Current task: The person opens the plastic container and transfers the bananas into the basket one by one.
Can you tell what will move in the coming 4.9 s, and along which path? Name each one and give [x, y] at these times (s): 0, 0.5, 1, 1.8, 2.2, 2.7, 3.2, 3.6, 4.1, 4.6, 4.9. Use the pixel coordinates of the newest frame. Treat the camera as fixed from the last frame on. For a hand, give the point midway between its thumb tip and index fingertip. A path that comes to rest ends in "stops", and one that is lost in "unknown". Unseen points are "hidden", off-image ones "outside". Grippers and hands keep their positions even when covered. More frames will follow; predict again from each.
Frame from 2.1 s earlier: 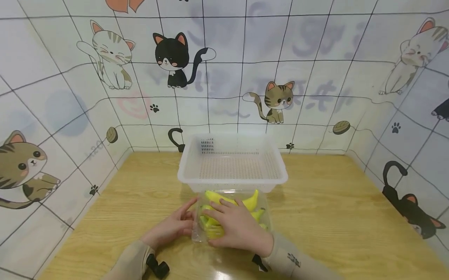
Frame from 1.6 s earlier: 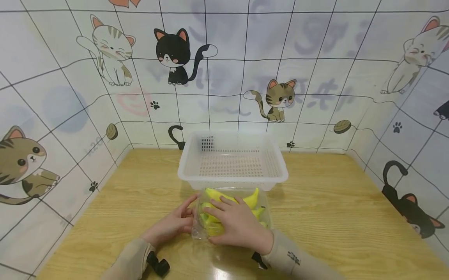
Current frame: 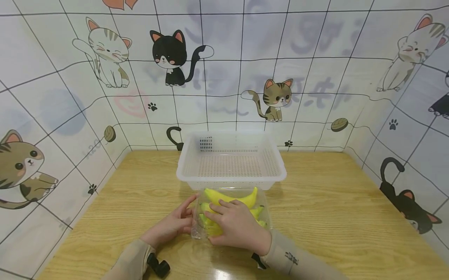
clear plastic clamshell container: [231, 215] [231, 215] [231, 215] [231, 215] [231, 216] [232, 217] [232, 219] [232, 222] [232, 225] [230, 229] [231, 230]
right hand: [209, 227] [210, 222] [212, 221] [218, 211] [223, 206] [234, 196] [240, 192] [241, 187] [250, 174] [262, 173] [269, 179]

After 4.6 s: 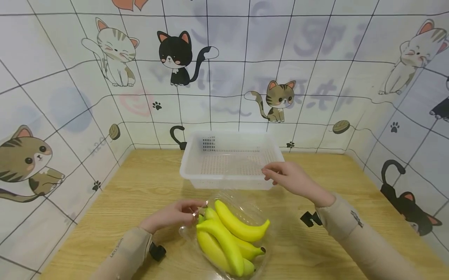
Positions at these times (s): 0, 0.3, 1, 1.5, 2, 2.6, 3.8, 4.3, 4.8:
left hand: [202, 213] [202, 211] [205, 203] [206, 199] [206, 196] [203, 193] [203, 191] [201, 191] [196, 192]
right hand: [265, 172] [272, 178] [285, 197] [291, 209] [293, 218] [290, 222] [292, 226] [293, 223] [270, 204]

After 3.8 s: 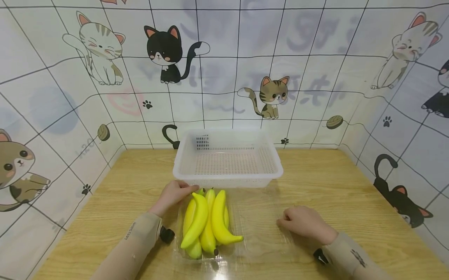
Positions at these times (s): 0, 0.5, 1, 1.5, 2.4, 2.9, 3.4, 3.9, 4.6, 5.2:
left hand: [197, 192] [196, 191] [190, 192] [188, 196] stops
right hand: [288, 224] [288, 221] [265, 203] [231, 207] [222, 218] [221, 220] [220, 222] stops

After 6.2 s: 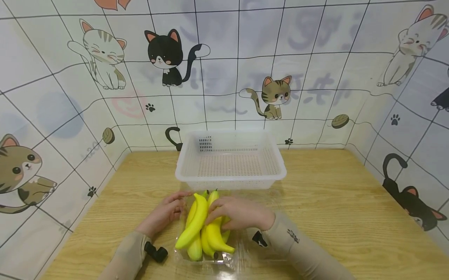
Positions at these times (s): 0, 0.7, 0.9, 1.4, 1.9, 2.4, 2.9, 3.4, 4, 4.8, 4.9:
yellow banana: [214, 229] [213, 227] [213, 226] [213, 225] [215, 224] [216, 221] [217, 219] [218, 219] stops
right hand: [216, 227] [215, 224] [215, 223] [216, 221] [217, 219] [218, 216] [219, 213] [220, 212] [221, 211] stops

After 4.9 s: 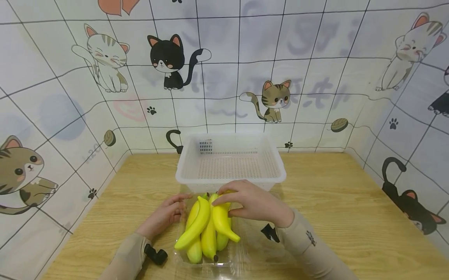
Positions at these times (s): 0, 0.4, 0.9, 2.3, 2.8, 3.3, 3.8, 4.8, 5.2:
yellow banana: [220, 218] [220, 216] [222, 209] [221, 189] [220, 174] [215, 167] [208, 163] [202, 164] [201, 167]
right hand: [223, 211] [222, 209] [223, 203] [223, 185] [224, 171] [217, 163] [211, 160] [205, 161] [204, 165]

